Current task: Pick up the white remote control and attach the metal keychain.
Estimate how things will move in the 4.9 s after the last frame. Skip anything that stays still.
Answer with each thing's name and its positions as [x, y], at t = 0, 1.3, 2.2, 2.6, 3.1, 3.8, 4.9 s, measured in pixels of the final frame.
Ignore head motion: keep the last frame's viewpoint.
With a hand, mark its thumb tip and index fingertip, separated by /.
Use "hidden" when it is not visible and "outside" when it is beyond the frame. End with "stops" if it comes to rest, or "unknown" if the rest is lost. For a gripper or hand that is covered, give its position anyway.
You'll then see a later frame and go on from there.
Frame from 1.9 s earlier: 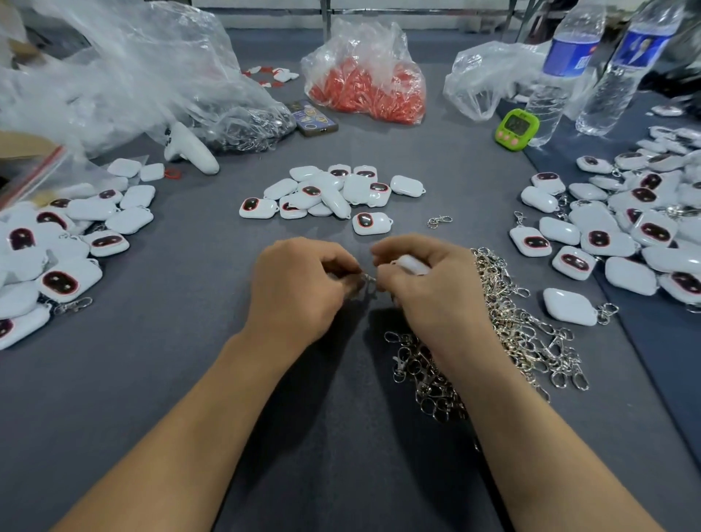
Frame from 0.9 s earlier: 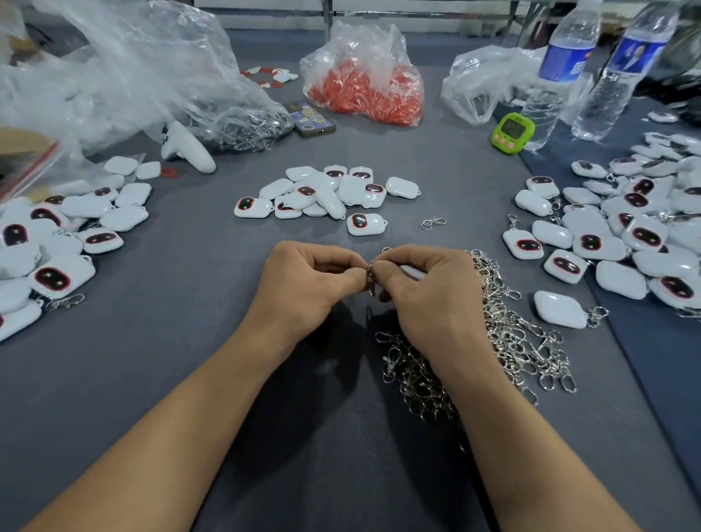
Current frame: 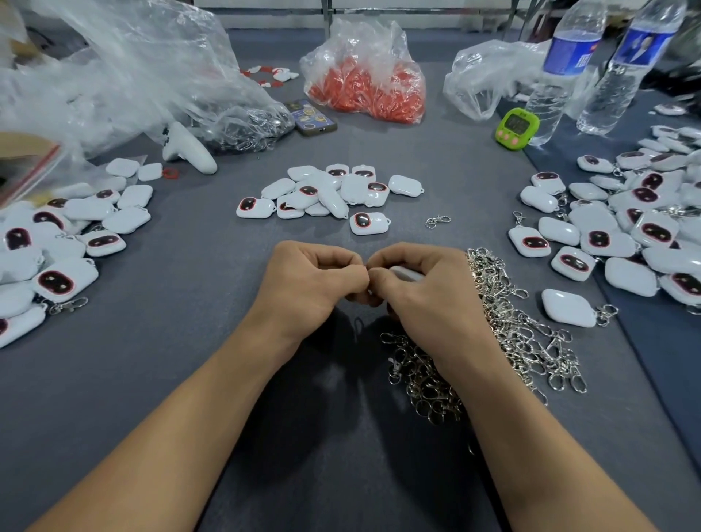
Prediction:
white remote control fob: [405, 274] [389, 272] [392, 276] [390, 287] [392, 278] [391, 278] [401, 270]
metal keychain clasp: [366, 287] [349, 287] [356, 289] [354, 288] [356, 289] [355, 290] [372, 275]
left hand: [360, 286]/[370, 291] [364, 297]/[379, 282] [364, 298]/[367, 298] [368, 295]/[372, 294] [365, 298]/[376, 287] [372, 293]/[375, 290] [380, 280]/[375, 276]
right hand: [368, 277]/[364, 278] [385, 270]/[385, 255] [389, 275]/[384, 261] [389, 283]/[373, 275] [392, 275]/[380, 263] [387, 276]/[377, 268] [398, 268]/[391, 256]

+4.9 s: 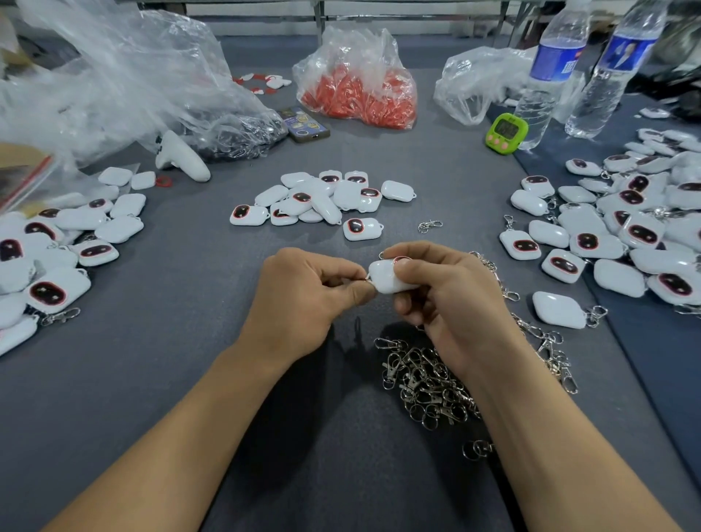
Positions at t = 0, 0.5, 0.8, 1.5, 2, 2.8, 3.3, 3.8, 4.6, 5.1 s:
white remote control fob: [393, 275] [395, 262] [388, 271] [391, 265] [391, 269] [406, 272] [582, 217] stops
metal keychain clasp: [365, 281] [365, 289] [362, 280] [361, 287] [361, 294] [380, 281] hidden hidden hidden hidden
white remote control fob: [363, 228] [363, 228] [363, 228] [363, 228] [363, 228] [363, 228] [363, 228] [363, 228] [361, 250] [360, 237]
metal keychain clasp: hidden hidden hidden hidden hidden hidden [396, 264] [389, 270] [377, 278] [368, 284]
left hand: [373, 286]/[368, 281] [374, 267]/[380, 267] [364, 281]/[349, 296] [363, 287]/[359, 291] [376, 274]/[356, 304] [385, 283]/[382, 294] [381, 289]/[377, 260] [381, 286]/[365, 234] [364, 256]/[360, 239] [370, 254]/[366, 205]
right hand: [391, 273]/[383, 262] [392, 260]/[388, 248] [383, 272]/[380, 259] [387, 263]/[380, 249] [388, 269]/[378, 253] [406, 263]/[409, 241] [468, 240]/[477, 224] [392, 278]/[383, 257] [372, 282]/[367, 281] [388, 253]/[389, 235]

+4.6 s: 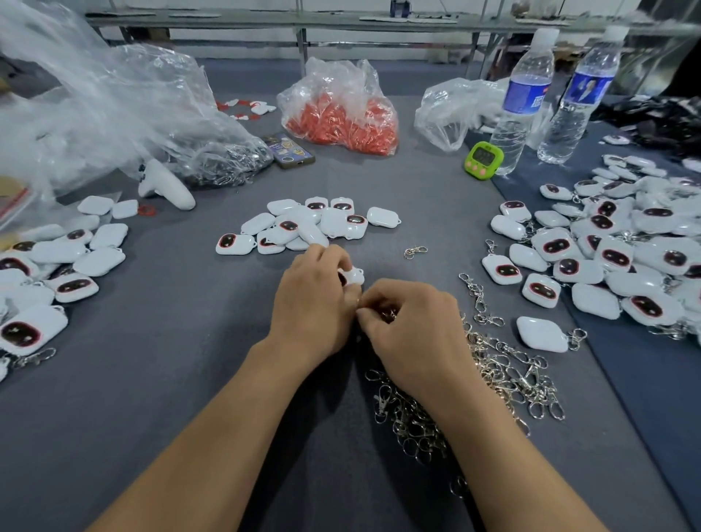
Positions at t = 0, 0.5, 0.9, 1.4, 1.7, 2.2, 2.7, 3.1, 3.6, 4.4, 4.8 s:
white remote control fob: [349, 277] [348, 268] [414, 279] [415, 284] [396, 298] [406, 294] [401, 294] [410, 293] [409, 295] [407, 292] [395, 297]
metal keychain clasp: [365, 307] [357, 314] [357, 314] [343, 329] [351, 319] [365, 307] [363, 304] [375, 307] [373, 306] [362, 299] [358, 304]
left hand: [352, 284]/[348, 267] [358, 284]/[353, 236] [347, 300]/[356, 255] [354, 308]/[359, 280] [346, 287]/[335, 249] [357, 284]/[364, 269] [355, 291]/[364, 285] [362, 299]/[368, 295] [364, 307]/[372, 298] [351, 308]/[359, 310] [309, 291]/[299, 299]
right hand: [361, 312]/[356, 312] [377, 284]/[376, 265] [410, 280]/[398, 266] [388, 297]/[398, 283] [353, 301]/[359, 301] [365, 289]/[363, 294] [365, 294]/[365, 296] [377, 292]/[372, 295] [375, 294]/[369, 296] [365, 294]/[364, 299] [376, 308]/[385, 293]

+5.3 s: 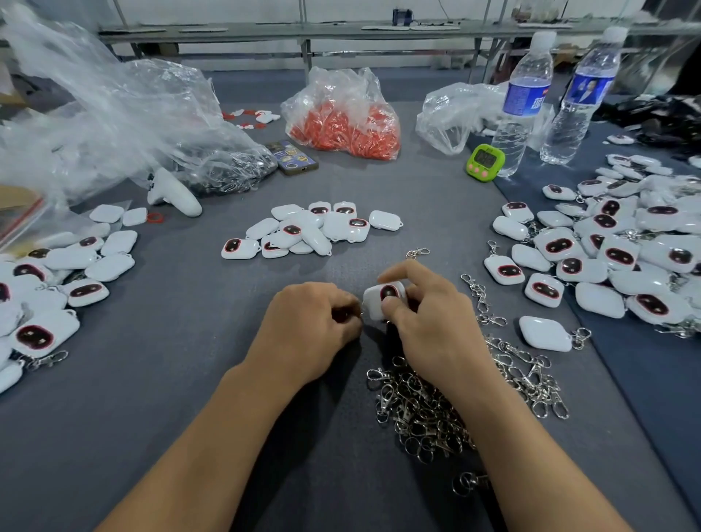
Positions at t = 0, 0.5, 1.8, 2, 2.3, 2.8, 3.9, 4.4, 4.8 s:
white remote control fob: [384, 301] [382, 308] [400, 286] [398, 289] [394, 289] [379, 296] [405, 288] [406, 296] [601, 224]
metal keychain clasp: [355, 312] [352, 315] [381, 307] [379, 306] [365, 292] hidden [372, 291] [385, 304] hidden
left hand: [361, 319]/[363, 312] [368, 316]/[365, 311] [374, 291]/[385, 287] [372, 290]/[379, 298] [362, 291]/[371, 298] [356, 305]/[345, 320] [370, 292]/[375, 285] [378, 296]/[384, 290] [395, 314]/[391, 269]
right hand: [387, 293]/[381, 285] [389, 302]/[376, 293] [404, 285]/[392, 269] [402, 287]/[393, 271] [398, 285]/[387, 271] [379, 289]/[372, 277] [411, 286]/[404, 277] [416, 290]/[408, 280] [426, 279]/[429, 253]

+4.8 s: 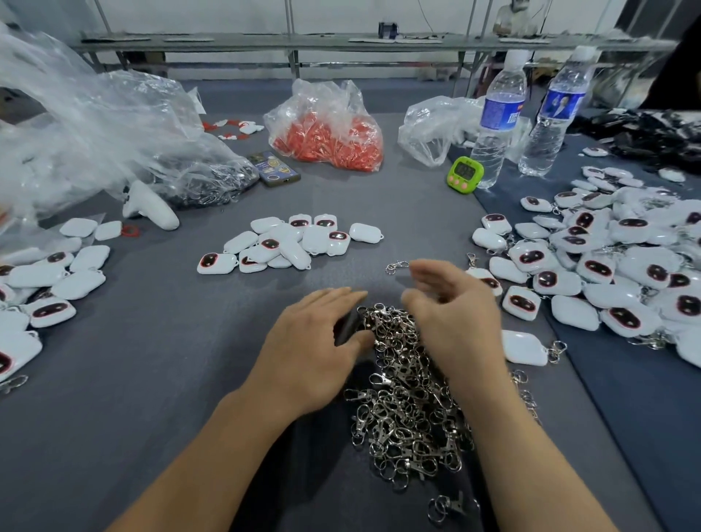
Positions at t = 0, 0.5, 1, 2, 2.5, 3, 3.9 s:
white remote control fob: hidden hidden hidden hidden hidden [364, 300] [363, 334]
metal keychain clasp: hidden [352, 334] [344, 319] [313, 331] [313, 331] [313, 331] hidden
bunch of white remote fobs: [287, 242] [287, 242] [287, 242] [283, 245] [294, 262] [287, 290] [294, 285]
left hand: [372, 330]/[369, 284] [342, 311]/[348, 306] [324, 304]/[341, 291] [246, 215]/[223, 209] [282, 236]/[291, 242] [265, 275]/[270, 258] [308, 333]/[314, 336]
right hand: [404, 293]/[406, 267] [360, 322]/[347, 313] [347, 311]/[334, 297] [303, 222]/[326, 207] [305, 242]/[302, 243] [363, 255]/[347, 238] [362, 336]/[329, 291]

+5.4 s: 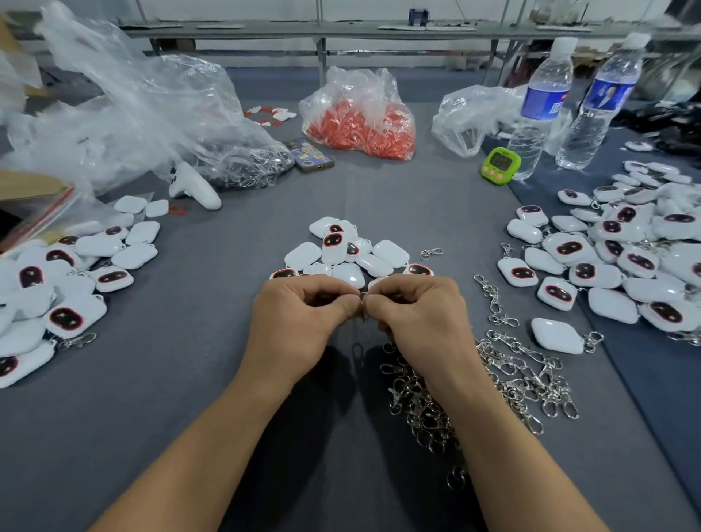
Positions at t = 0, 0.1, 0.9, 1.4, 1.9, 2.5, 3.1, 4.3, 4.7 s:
white remote control fob: hidden hidden hidden [414, 299] [405, 316] [392, 301] [389, 311] [396, 303] [403, 290]
metal keychain clasp: [363, 306] [360, 306] [364, 311] [323, 278] [352, 320] [342, 316] [348, 320] [368, 308] [375, 289]
left hand: [355, 299]/[359, 293] [354, 298]/[361, 298] [362, 312]/[370, 301] [325, 288]/[323, 288] [360, 323]/[360, 322] [359, 325]/[363, 331] [363, 329]/[369, 327] [381, 313]/[381, 315] [379, 296]/[390, 294]
right hand: [365, 302]/[361, 296] [364, 301]/[359, 304] [370, 305]/[357, 299] [403, 327]/[365, 294] [416, 327]/[365, 293] [381, 306]/[385, 276] [382, 307]/[371, 302] [390, 304]/[381, 292] [390, 290]/[390, 274]

